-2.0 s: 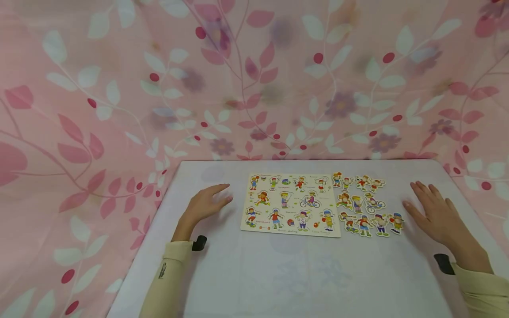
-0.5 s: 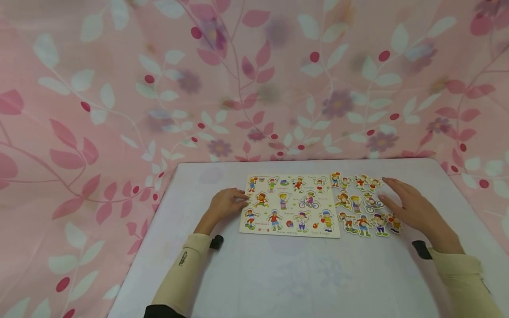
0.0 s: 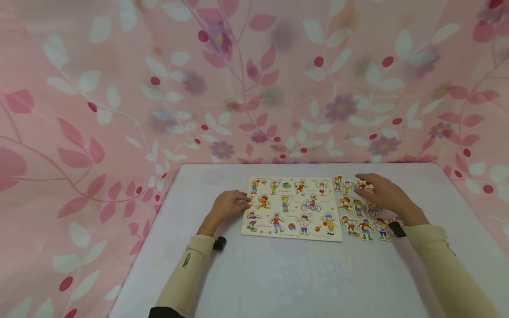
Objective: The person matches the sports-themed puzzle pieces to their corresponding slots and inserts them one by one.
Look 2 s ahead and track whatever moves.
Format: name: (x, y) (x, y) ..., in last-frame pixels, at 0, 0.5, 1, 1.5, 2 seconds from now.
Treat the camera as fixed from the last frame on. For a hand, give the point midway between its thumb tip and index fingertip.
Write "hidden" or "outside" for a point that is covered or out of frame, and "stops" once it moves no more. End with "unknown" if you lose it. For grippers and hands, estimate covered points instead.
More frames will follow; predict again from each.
right hand: (356, 184) (340, 184) (336, 184) (337, 183) (329, 181)

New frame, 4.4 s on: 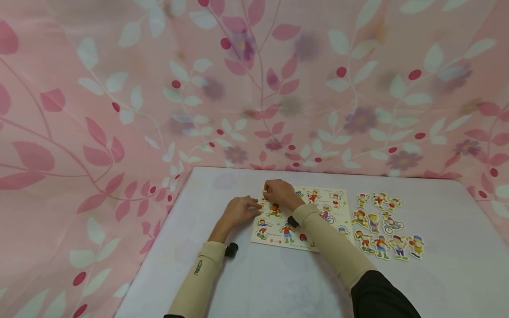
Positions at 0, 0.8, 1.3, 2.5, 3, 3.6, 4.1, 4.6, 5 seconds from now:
puzzle piece of child in yellow-green shirt: (362, 201) (362, 201) (362, 201) (362, 201) (362, 201) (362, 199) (359, 197) (343, 194) (322, 192)
right hand: (264, 194) (274, 193) (293, 196) (348, 199) (361, 202) (362, 203) (361, 201) (341, 197) (320, 194)

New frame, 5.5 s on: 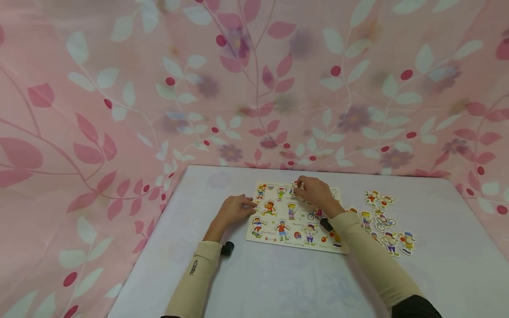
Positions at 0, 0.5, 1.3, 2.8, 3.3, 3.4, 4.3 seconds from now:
puzzle piece of child in yellow-green shirt: (295, 188) (284, 189) (282, 192) stops
right hand: (295, 189) (284, 190) (280, 195) (322, 191) (346, 192) (351, 193) (375, 198)

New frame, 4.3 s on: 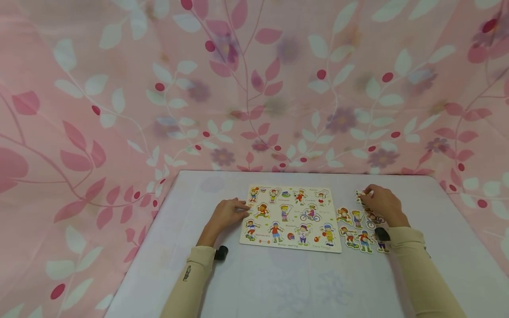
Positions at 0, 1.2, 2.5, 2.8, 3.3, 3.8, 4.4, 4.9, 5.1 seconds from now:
puzzle piece of soccer player in red: (362, 197) (355, 193) (310, 193) (302, 194) stops
right hand: (364, 197) (357, 192) (311, 192) (304, 193) (299, 195) (299, 196) (306, 192) (318, 193) (330, 193)

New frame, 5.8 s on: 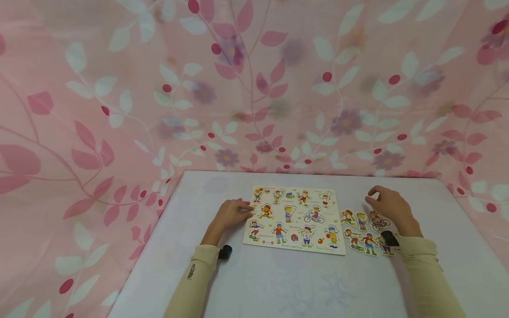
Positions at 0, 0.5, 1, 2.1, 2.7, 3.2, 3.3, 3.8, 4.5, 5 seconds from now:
puzzle piece of child in white shirt and red shorts: (380, 202) (380, 202) (381, 201) (365, 198) (351, 199) (334, 198) (330, 198) (326, 197) stops
right hand: (367, 199) (377, 203) (381, 204) (365, 200) (351, 200) (333, 201) (330, 201) (324, 200) (324, 200) (327, 197)

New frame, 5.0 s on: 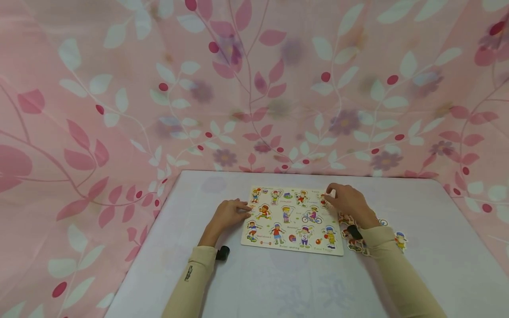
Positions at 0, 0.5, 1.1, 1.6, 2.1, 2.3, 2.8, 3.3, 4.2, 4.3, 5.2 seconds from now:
puzzle piece of running child in orange: (346, 217) (346, 217) (346, 217) (346, 216) (348, 216) (345, 215) (322, 216) (297, 214) (267, 211) stops
right hand: (325, 198) (336, 206) (345, 220) (345, 220) (350, 219) (347, 217) (321, 219) (293, 218) (267, 213) stops

